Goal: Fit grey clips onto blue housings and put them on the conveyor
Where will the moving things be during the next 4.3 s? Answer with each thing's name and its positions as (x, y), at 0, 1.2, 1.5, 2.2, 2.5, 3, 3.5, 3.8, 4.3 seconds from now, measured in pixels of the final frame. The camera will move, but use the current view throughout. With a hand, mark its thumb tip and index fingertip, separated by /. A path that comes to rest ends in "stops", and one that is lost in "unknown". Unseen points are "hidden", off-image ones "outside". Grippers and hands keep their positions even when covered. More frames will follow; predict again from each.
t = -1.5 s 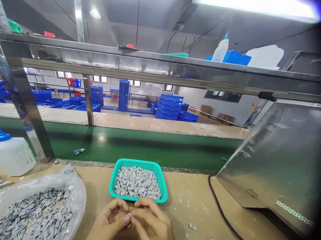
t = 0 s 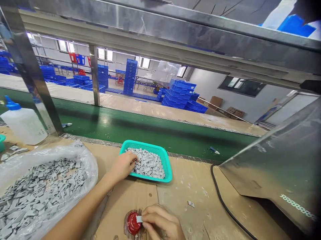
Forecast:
small grey clip: (139, 219) (141, 220) (139, 220) (142, 217) (137, 220) (143, 216) (137, 218) (138, 221) (169, 198)
blue housing with pale tip: (214, 151) (214, 151) (214, 151) (214, 151) (214, 151) (214, 151) (214, 151) (214, 151) (180, 146)
left hand: (132, 162)/(137, 164) (133, 160)/(137, 161) (132, 160)/(136, 161) (132, 160)/(136, 161) (131, 159)/(136, 160) (131, 159)/(136, 160) (131, 159)/(137, 158) (133, 159)/(138, 159) (162, 143)/(162, 142)
right hand: (148, 222)/(141, 223) (152, 218)/(142, 222) (149, 219)/(140, 223) (150, 221)/(143, 222) (147, 221)/(140, 223) (150, 223)/(142, 222) (149, 222)/(141, 223) (149, 226)/(140, 227) (176, 200)/(170, 202)

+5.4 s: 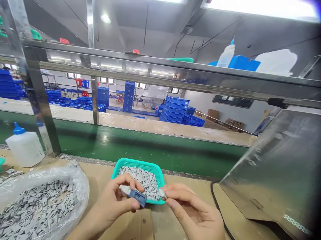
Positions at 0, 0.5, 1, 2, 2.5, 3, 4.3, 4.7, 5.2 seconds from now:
small grey clip: (162, 193) (146, 199) (144, 201) hidden hidden hidden hidden hidden hidden
blue housing with pale tip: (134, 195) (140, 196) (134, 196) hidden (112, 159) (117, 155) (96, 150) stops
left hand: (142, 203)/(133, 191) (146, 210)/(137, 201) (148, 211)/(137, 201) (127, 178)/(136, 168) (113, 158)/(117, 153) (117, 158)/(114, 150) (140, 184)/(141, 184) (141, 184)/(142, 182) (139, 183)/(140, 185)
right hand: (167, 199)/(164, 198) (152, 204)/(149, 205) (151, 206)/(146, 209) (162, 204)/(160, 184) (151, 187)/(145, 185) (151, 189)/(143, 186) (147, 182)/(140, 180) (144, 181)/(139, 179) (145, 181)/(143, 181)

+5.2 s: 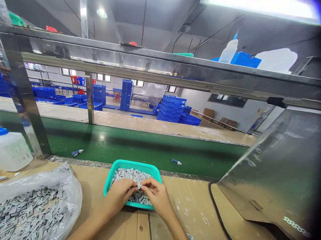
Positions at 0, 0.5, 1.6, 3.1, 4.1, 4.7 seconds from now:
small grey clip: (139, 185) (139, 186) (140, 183) hidden outside outside
blue housing with pale tip: (176, 161) (176, 161) (176, 161) (132, 150) (85, 231) outside
left hand: (135, 188)/(137, 190) (135, 187)/(138, 188) (136, 182)/(139, 177) (136, 152)/(135, 149) (96, 233)/(104, 213) outside/(101, 238)

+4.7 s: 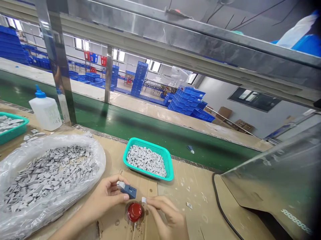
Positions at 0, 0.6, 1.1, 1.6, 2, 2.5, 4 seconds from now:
small grey clip: (144, 200) (135, 196) (134, 191) (136, 194) hidden hidden hidden
blue housing with pale tip: (127, 190) (130, 196) (128, 194) (131, 197) (123, 136) (127, 132) (127, 132)
blue housing with pale tip: (191, 149) (191, 149) (191, 149) (191, 149) (191, 149) (191, 149) (149, 172)
left hand: (131, 194)/(129, 187) (134, 201)/(129, 196) (134, 202)/(120, 197) (135, 200)/(123, 195) (124, 136)/(123, 137) (157, 133)/(159, 124) (154, 174)/(147, 168)
right hand: (149, 204)/(143, 202) (139, 203)/(133, 198) (134, 211)/(140, 181) unknown

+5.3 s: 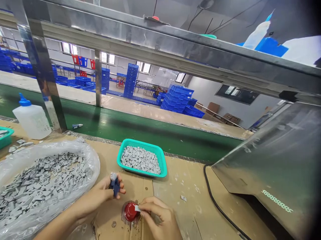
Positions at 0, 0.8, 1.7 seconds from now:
small grey clip: (137, 208) (135, 207) (133, 195)
blue housing with pale tip: (115, 185) (120, 183) (123, 196)
left hand: (116, 196)/(121, 180) (121, 187)/(125, 181) (126, 203)/(125, 197)
right hand: (145, 211)/(138, 211) (142, 207)/(134, 210) (137, 199)/(135, 195)

